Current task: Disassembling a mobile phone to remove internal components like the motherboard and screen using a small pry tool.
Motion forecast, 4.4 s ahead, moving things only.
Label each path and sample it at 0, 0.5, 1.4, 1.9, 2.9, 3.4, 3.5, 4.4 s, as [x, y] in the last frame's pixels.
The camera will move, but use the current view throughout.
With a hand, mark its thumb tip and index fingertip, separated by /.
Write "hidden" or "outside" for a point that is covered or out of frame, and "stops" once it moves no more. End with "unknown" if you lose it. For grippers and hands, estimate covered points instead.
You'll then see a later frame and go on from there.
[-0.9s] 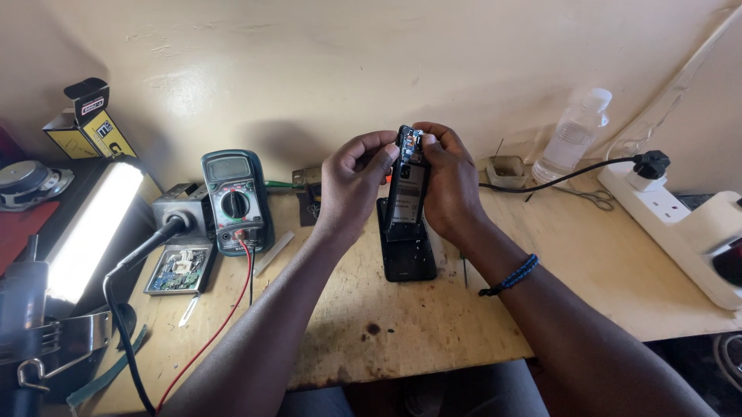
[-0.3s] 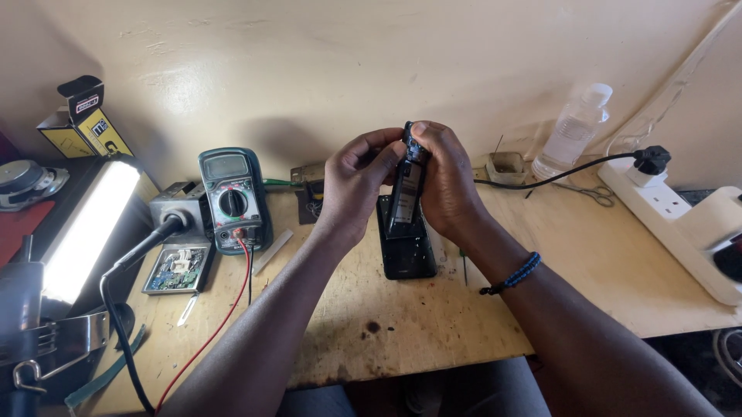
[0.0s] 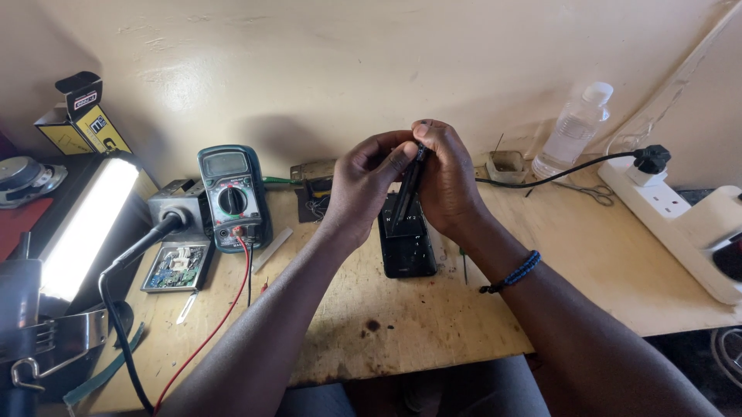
partly disassembled black phone: [409, 181] [412, 174] [403, 160] [395, 158] [392, 162] [390, 161] [390, 162] [389, 169]
left hand: [417, 145]/[412, 130] [414, 132]/[406, 151] [415, 140]/[404, 139] [402, 140]/[401, 133] [407, 149]/[392, 131] [409, 149]/[386, 120] [408, 149]/[387, 123] [400, 142]/[407, 132]
right hand: [421, 128]/[419, 124] [433, 123]/[417, 128] [419, 122]/[410, 113] [416, 132]/[411, 109] [414, 140]/[409, 141] [414, 142]/[411, 144] [413, 141]/[412, 143] [405, 138]/[417, 113]

